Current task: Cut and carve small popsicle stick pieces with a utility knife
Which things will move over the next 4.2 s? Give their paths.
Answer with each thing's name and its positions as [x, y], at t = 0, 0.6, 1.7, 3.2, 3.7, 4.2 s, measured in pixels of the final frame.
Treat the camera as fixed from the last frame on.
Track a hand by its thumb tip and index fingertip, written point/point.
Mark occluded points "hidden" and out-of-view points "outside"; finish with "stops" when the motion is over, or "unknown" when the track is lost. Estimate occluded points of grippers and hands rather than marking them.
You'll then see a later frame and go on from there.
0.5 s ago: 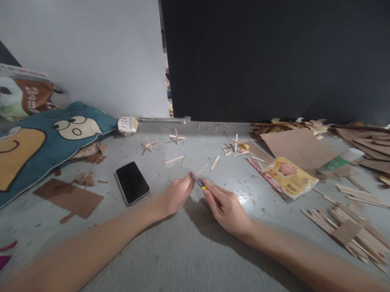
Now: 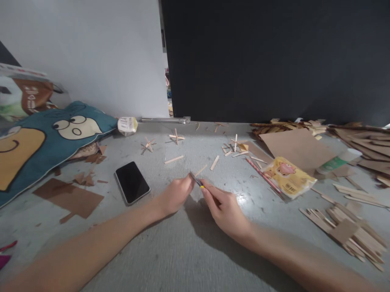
small popsicle stick piece: [199, 171] [199, 173] [200, 172] [197, 171] [197, 170] [190, 163]
left hand: [193, 183]/[195, 188] [193, 183]/[195, 188] [194, 181]/[193, 188] [192, 180]/[191, 187] [192, 178]/[190, 186] [189, 169]/[190, 181]

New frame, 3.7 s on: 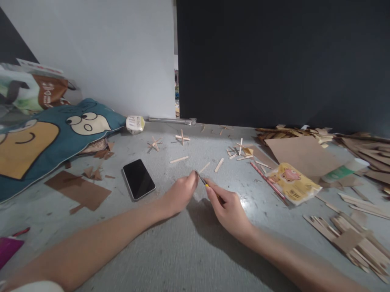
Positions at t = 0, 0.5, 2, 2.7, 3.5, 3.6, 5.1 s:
yellow and black utility knife: [208, 187] [208, 191] [225, 176] [221, 179] [215, 184] [216, 184] [215, 195]
small popsicle stick piece: [202, 170] [196, 163] [205, 182] [205, 169] [197, 164] [196, 166] [202, 171]
left hand: [197, 178]/[194, 186] [195, 169]/[195, 180] [207, 182]/[205, 191] [199, 175]/[199, 183] [194, 168]/[188, 180] [195, 169]/[190, 181] [200, 175]/[197, 185]
right hand: [208, 189]/[199, 182] [208, 193]/[200, 182] [214, 175]/[216, 181] [218, 182]/[215, 175] [213, 193]/[210, 174] [214, 193]/[210, 174] [215, 202]/[209, 179]

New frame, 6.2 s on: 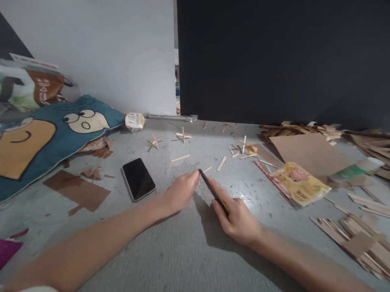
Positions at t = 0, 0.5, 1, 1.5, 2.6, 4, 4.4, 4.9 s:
yellow and black utility knife: [216, 195] [216, 195] [216, 196] [214, 196] [218, 196] [220, 197] [218, 192] [226, 187]
small popsicle stick piece: [205, 172] [205, 172] [203, 171] [204, 172] [202, 165] [199, 164] [199, 165] [198, 161]
left hand: [200, 177]/[197, 187] [198, 179]/[198, 187] [197, 179]/[197, 188] [198, 179]/[196, 187] [197, 169]/[197, 182] [196, 172]/[199, 169] [195, 171]/[199, 171] [194, 167]/[197, 168]
right hand: [215, 203]/[208, 179] [215, 202]/[208, 180] [215, 204]/[208, 181] [213, 204]/[206, 180] [218, 204]/[211, 179] [218, 204]/[211, 179] [217, 196]/[208, 177] [229, 184]/[210, 173]

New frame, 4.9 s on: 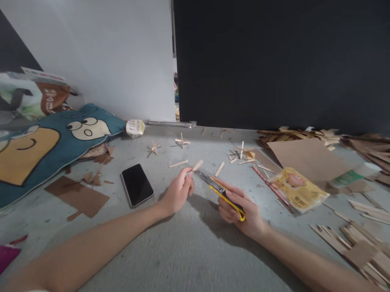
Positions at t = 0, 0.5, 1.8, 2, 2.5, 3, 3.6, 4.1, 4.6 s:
yellow and black utility knife: [223, 193] [217, 193] [219, 195] [218, 196] [227, 180] [220, 188] [217, 183] stops
small popsicle stick piece: [196, 167] [195, 167] [199, 172] [198, 175] [206, 184] [202, 179] [202, 174] stops
left hand: [192, 173]/[195, 173] [192, 172]/[194, 178] [196, 176]/[198, 180] [195, 177]/[194, 184] [202, 185]/[200, 192] [208, 185]/[203, 192] [201, 179]/[198, 187] [201, 184]/[199, 187] [201, 184]/[198, 188]
right hand: [226, 191]/[208, 179] [217, 199]/[209, 182] [214, 202]/[209, 180] [213, 202]/[208, 180] [217, 187]/[218, 182] [212, 193]/[216, 201] [222, 186]/[210, 177] stops

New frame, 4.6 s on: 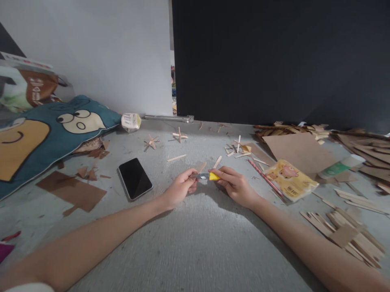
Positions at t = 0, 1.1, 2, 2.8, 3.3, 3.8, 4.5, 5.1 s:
left hand: [199, 177]/[196, 181] [201, 185]/[201, 186] [199, 185]/[201, 184] [198, 185]/[206, 181] [200, 184]/[205, 184] [198, 184]/[206, 177] [198, 186]/[205, 187] [196, 185]/[204, 185]

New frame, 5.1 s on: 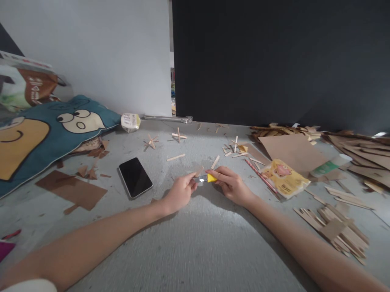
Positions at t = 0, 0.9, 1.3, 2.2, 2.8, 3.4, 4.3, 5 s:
small popsicle stick piece: [200, 172] [198, 171] [198, 174] [201, 174] [201, 175] [201, 173] [193, 165] [193, 166]
left hand: [195, 184]/[203, 184] [193, 183]/[199, 187] [194, 183]/[198, 188] [195, 187]/[196, 191] [197, 187]/[197, 193] [199, 185]/[197, 192] [196, 174]/[197, 168] [195, 172]/[193, 176]

